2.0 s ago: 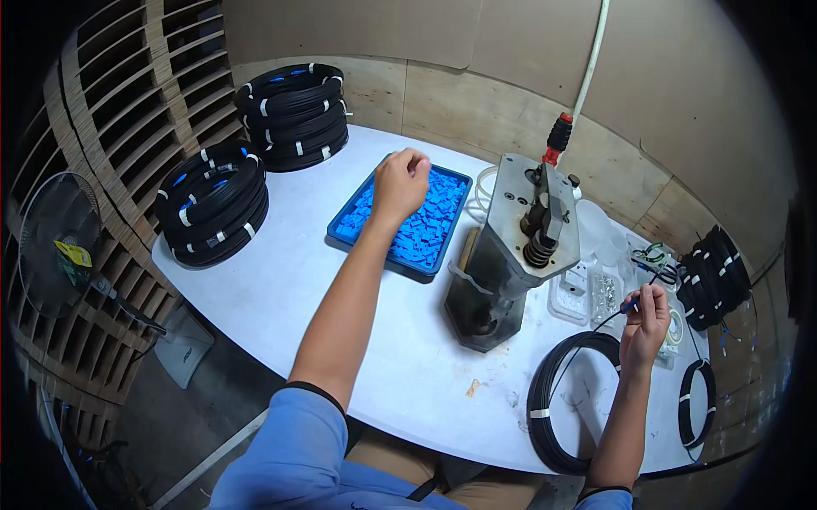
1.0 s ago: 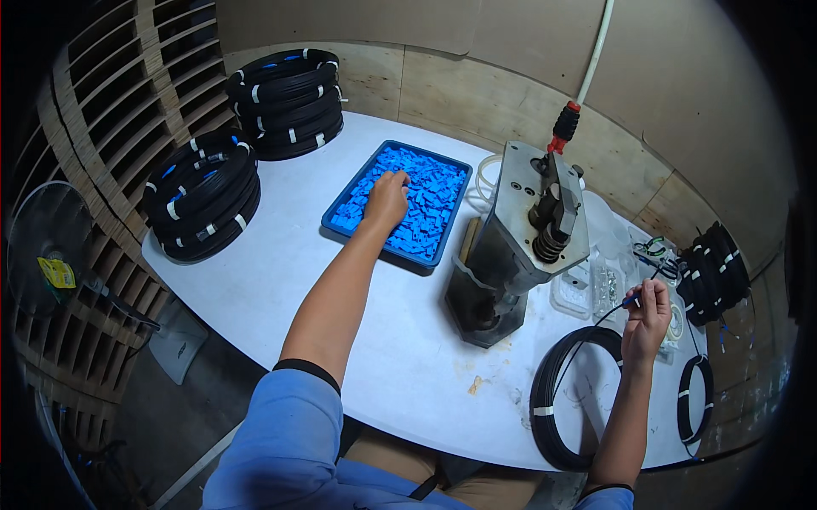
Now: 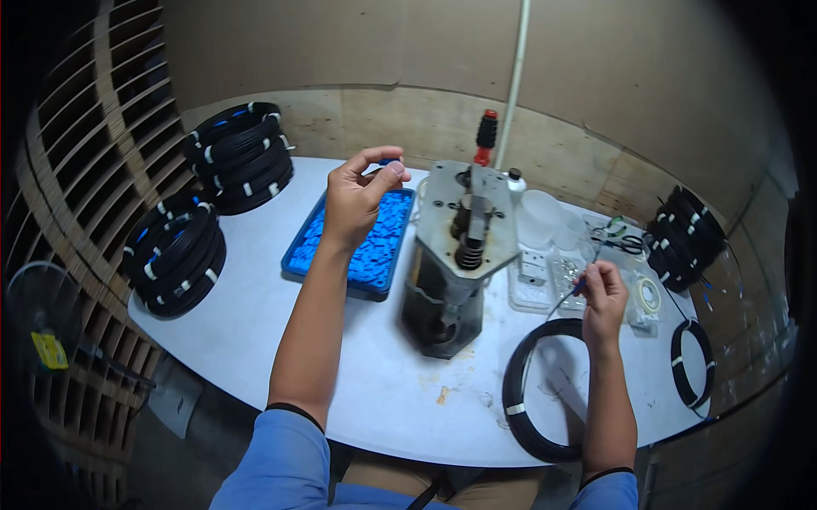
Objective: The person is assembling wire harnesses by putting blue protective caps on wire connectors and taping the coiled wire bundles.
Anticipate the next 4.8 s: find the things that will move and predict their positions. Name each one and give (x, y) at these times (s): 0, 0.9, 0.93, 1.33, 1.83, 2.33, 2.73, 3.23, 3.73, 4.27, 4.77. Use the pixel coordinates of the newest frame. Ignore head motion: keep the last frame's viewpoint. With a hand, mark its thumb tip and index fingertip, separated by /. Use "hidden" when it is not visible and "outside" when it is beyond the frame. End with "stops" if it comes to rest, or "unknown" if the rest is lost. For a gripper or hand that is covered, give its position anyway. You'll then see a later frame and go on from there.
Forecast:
small blue connector cap: (386, 162) (586, 218) (586, 218) (595, 229) (593, 227) (599, 235) stops
left hand: (399, 166)/(399, 157) (585, 220)/(593, 202) (585, 221)/(591, 202) (591, 234)/(597, 222) (594, 228)/(593, 214) (595, 237)/(603, 217) stops

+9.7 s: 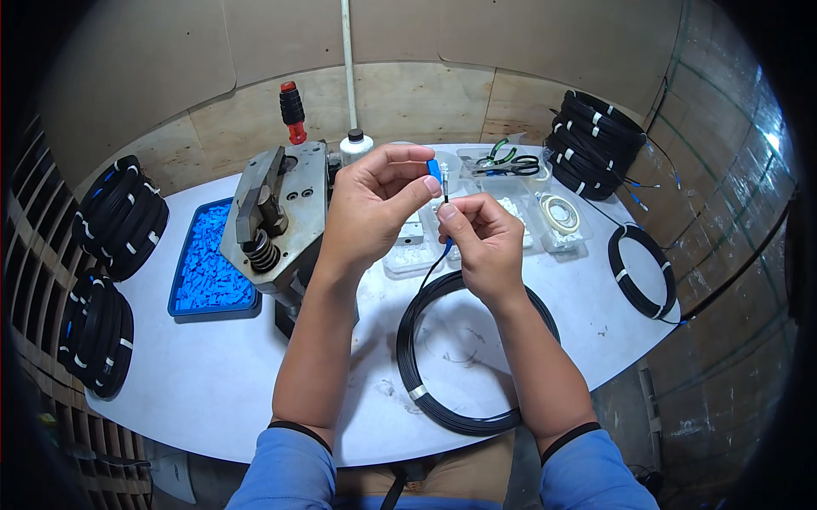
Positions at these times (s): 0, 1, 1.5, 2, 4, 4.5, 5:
left hand: (436, 182)/(431, 156) (433, 184)/(436, 163) (430, 187)/(435, 168) (432, 186)/(436, 163) (430, 188)/(438, 164) (433, 184)/(439, 164) (428, 166)/(428, 152)

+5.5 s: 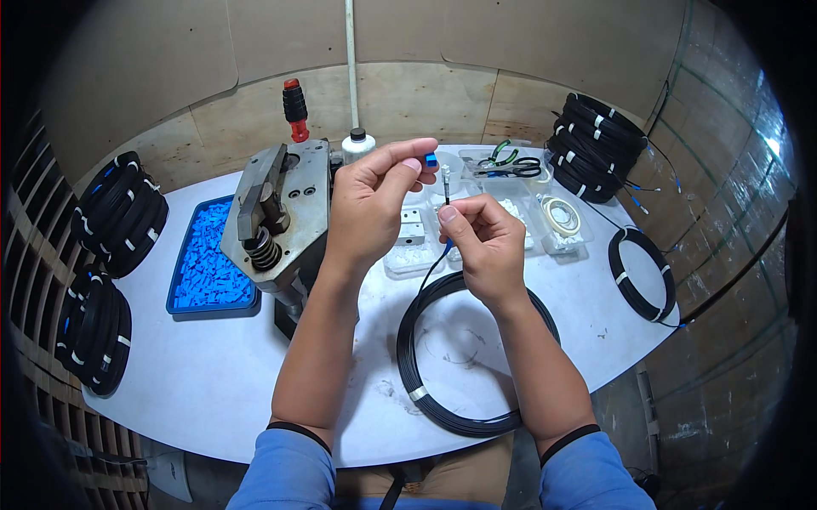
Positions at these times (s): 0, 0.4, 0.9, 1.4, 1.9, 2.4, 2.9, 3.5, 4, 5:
small blue connector cap: (431, 161) (434, 162) (437, 164) (433, 165) (441, 174) (424, 158) (433, 167) (451, 178) (447, 173) (444, 190)
left hand: (421, 162)/(429, 142) (430, 167)/(435, 148) (430, 167)/(438, 151) (424, 166)/(430, 147) (437, 178)/(439, 158) (429, 170)/(424, 147) (435, 176)/(433, 156) (438, 183)/(450, 163) (449, 176)/(452, 160) (435, 193)/(452, 191)
right hand: (445, 211)/(443, 215) (444, 212)/(438, 212) (443, 213)/(436, 215) (440, 215)/(434, 216) (442, 210)/(436, 215) (427, 227)/(423, 218) (433, 219)/(446, 204) (445, 208)/(454, 202) (444, 208)/(440, 203) (442, 211)/(433, 204)

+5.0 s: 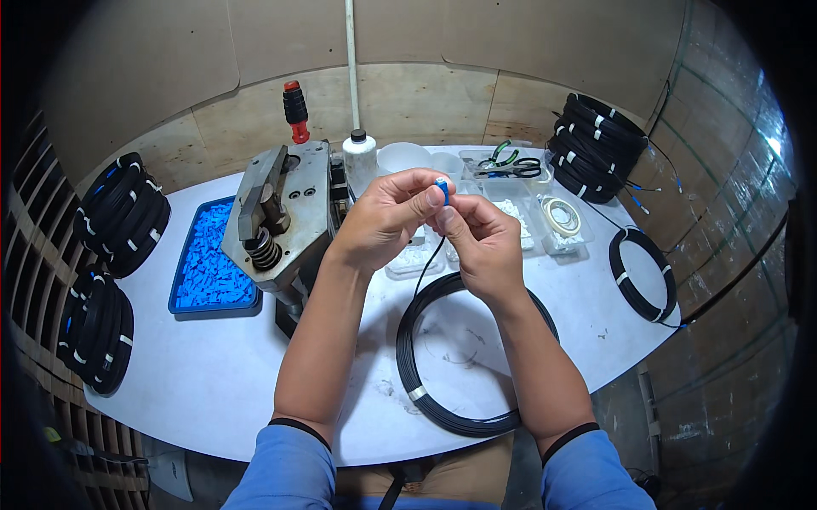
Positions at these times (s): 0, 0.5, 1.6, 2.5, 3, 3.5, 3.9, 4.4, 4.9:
small blue connector cap: (442, 190) (438, 171) (444, 168) (443, 168) (445, 170) (443, 168) (438, 168) (445, 168) (444, 169)
left hand: (433, 194)/(450, 191) (428, 178)/(446, 175) (441, 183)/(444, 179) (443, 185)/(447, 182) (443, 184)/(447, 184) (440, 180)/(444, 183) (440, 179)/(446, 181) (442, 182)/(446, 184) (442, 186)/(447, 187)
right hand: (440, 211)/(432, 205) (437, 211)/(428, 215) (436, 212)/(436, 218) (437, 212)/(437, 218) (436, 212)/(436, 220) (435, 215)/(438, 222) (432, 216)/(441, 225) stops

